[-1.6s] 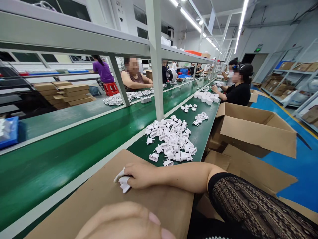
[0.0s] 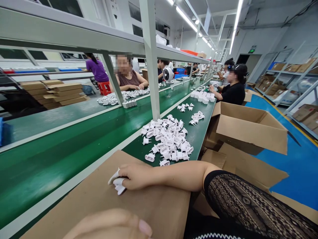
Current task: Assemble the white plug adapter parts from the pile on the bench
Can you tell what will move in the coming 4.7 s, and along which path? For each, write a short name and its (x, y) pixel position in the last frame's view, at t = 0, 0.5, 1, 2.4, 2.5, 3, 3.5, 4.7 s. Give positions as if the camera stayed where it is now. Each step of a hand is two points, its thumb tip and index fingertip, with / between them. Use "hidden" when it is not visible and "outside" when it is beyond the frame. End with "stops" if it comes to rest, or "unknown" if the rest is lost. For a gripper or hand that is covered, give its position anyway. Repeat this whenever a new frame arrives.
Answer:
white two-pin plug insert: (119, 186) (120, 185) (121, 166) (117, 155) (117, 154) (115, 159) (116, 165) (120, 179)
right hand: (118, 183)/(112, 186) (119, 183)/(112, 185) (122, 160)/(117, 156) (116, 159)/(122, 149) (116, 159)/(121, 149) (113, 160)/(118, 155) (111, 171)/(118, 157) (122, 182)/(111, 179)

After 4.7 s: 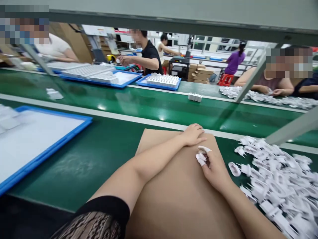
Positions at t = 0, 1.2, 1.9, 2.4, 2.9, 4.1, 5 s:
left hand: (206, 139)/(204, 133) (204, 138)/(197, 142) stops
right hand: (201, 161)/(198, 151) (197, 159)/(195, 154) (197, 159)/(194, 152) (197, 159)/(194, 153) (198, 159)/(194, 153) (198, 160)/(194, 154) (199, 161)/(196, 160)

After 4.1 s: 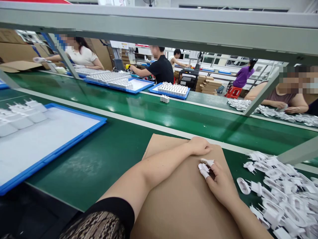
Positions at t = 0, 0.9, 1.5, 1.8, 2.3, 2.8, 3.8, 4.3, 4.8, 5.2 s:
right hand: (206, 171)/(201, 164) (207, 172)/(203, 172) (205, 172)/(202, 169) (205, 171)/(201, 167) (207, 172)/(205, 166) (203, 179)/(203, 177) stops

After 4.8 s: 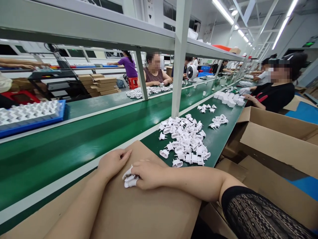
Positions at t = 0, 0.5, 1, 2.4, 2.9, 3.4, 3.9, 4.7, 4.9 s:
white adapter housing: (172, 112) (172, 112) (172, 112) (172, 112) (160, 118) (153, 122) (108, 201) (103, 193) (101, 195)
white two-pin plug insert: (130, 180) (130, 180) (130, 181) (127, 186) (127, 191) (130, 193) (132, 159) (122, 177) (123, 176)
left hand: (131, 150)/(124, 162) (131, 151)/(125, 162) (131, 152)/(127, 161) (131, 150)/(123, 163) (151, 123)/(137, 117) (143, 129)/(139, 124) (129, 185)/(130, 160) (128, 181)/(127, 179) (128, 182)/(125, 183)
right hand: (135, 182)/(137, 181) (135, 182)/(135, 181) (134, 182)/(130, 179) (130, 187)/(124, 184) (130, 194)/(124, 189) (132, 193)/(123, 190) (131, 161)/(133, 157) (130, 174)/(115, 177) (133, 173)/(120, 179)

